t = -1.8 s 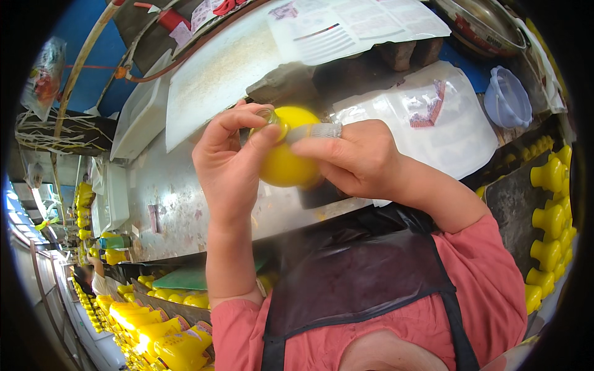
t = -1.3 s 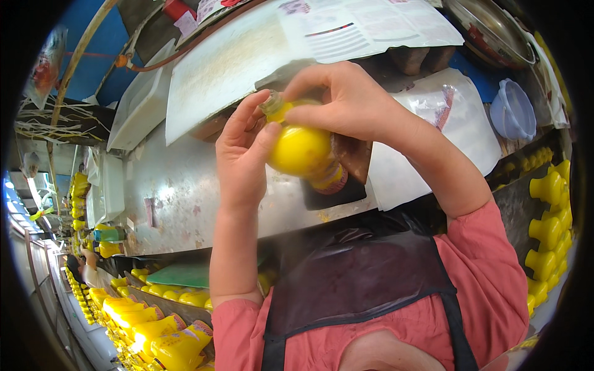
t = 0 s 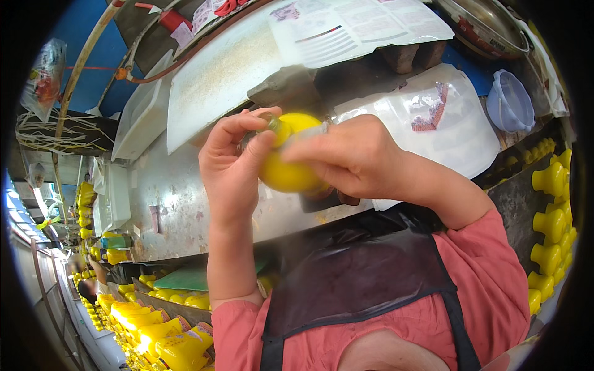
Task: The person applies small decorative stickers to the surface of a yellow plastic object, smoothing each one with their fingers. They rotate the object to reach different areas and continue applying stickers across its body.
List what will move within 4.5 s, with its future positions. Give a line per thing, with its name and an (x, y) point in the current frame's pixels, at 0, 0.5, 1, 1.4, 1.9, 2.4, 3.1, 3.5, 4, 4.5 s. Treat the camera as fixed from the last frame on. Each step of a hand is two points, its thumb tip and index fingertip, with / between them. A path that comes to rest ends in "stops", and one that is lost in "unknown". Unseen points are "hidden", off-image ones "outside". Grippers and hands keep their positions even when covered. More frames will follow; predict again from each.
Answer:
yellow vase with decorated base: (294, 156) (298, 164) (291, 178) (263, 199) (147, 181) (153, 140) stops
yellow vase: (552, 223) (552, 223) (552, 223) (552, 223) (552, 223) (552, 223) (550, 219) (544, 218) (414, 196) (297, 122)
brown flat scraper: (348, 196) (356, 168) (347, 203) (382, 191) (418, 162) (492, 213) (547, 237) (541, 238) (488, 208) (345, 174)
left hand: (271, 135)/(262, 124) (275, 144)/(268, 134) (283, 142)/(267, 148) (237, 193)/(226, 197) (126, 176)/(125, 178) (137, 134)/(135, 137) (164, 65)/(165, 60) (258, 77)/(261, 68) (394, 232)/(381, 100) (305, 137)/(268, 113)
right hand: (313, 155)/(294, 150) (293, 119)/(274, 111) (316, 149)/(299, 143) (307, 150)/(290, 136) (400, 95)/(405, 137) (508, 167)/(498, 176) (564, 218)/(567, 221) (554, 214)/(558, 216) (458, 132)/(451, 114) (311, 131)/(322, 96)

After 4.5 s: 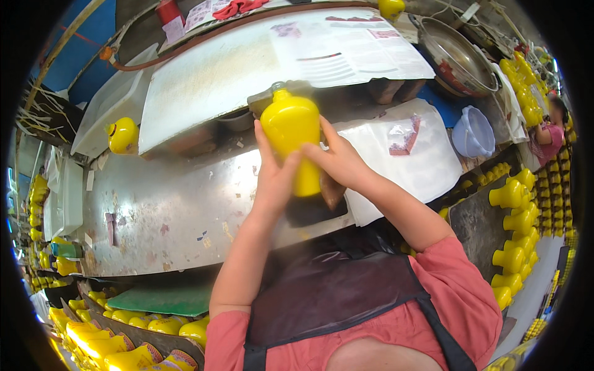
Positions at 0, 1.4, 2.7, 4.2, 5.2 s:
brown flat scraper: (331, 190) (415, 186) (412, 200) (351, 205) (348, 210)
pink patterned decal strip: (408, 139) (410, 146) (382, 181) (315, 180) (312, 184)
left hand: (298, 151)/(258, 124) (369, 189)/(375, 171) (379, 182)/(363, 178) (299, 175)/(275, 154) (303, 177)/(281, 151)
right hand: (305, 146)/(314, 115) (409, 159)/(408, 148) (386, 183)/(373, 176) (321, 175)/(324, 143) (321, 182)/(321, 148)

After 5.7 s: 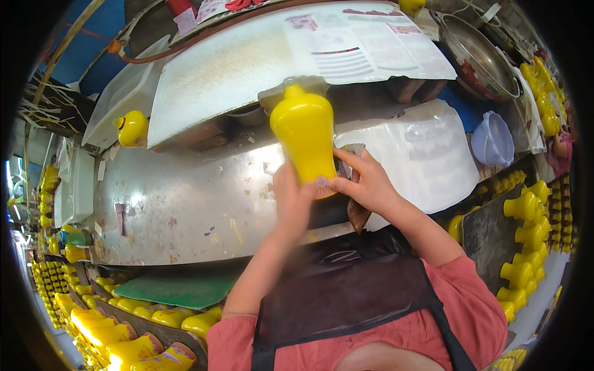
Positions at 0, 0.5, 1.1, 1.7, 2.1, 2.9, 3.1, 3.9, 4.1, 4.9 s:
brown flat scraper: (358, 212) (359, 155) (340, 175) (355, 188) (345, 247) (365, 180) (338, 167) (342, 176) (351, 157) (345, 222)
left hand: (314, 184)/(293, 152) (309, 182)/(285, 149) (298, 182)/(286, 148) (306, 205)/(297, 178) (325, 211)/(304, 181) (324, 211)/(301, 179) (325, 211)/(303, 180) (327, 211)/(301, 179) (327, 212)/(302, 178) (328, 206)/(298, 174)
right hand: (332, 185)/(334, 149) (358, 150)/(352, 141) (346, 174)/(340, 156) (354, 167)/(346, 152) (337, 212)/(343, 167) (361, 165)/(351, 158) (346, 164)/(349, 148) (352, 163)/(349, 148) (358, 148)/(356, 135) (321, 188)/(337, 137)

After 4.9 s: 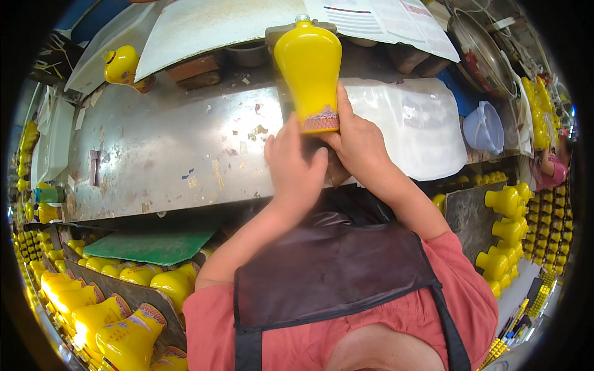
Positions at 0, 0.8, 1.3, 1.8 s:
brown flat scraper: (338, 173) (357, 169) (368, 161) (353, 174)
left hand: (321, 154)/(294, 115) (316, 127)/(316, 77) (319, 137)/(295, 82) (321, 125)/(284, 89)
right hand: (316, 133)/(339, 85) (327, 132)/(334, 93) (334, 123)/(338, 124) (335, 124)/(338, 126)

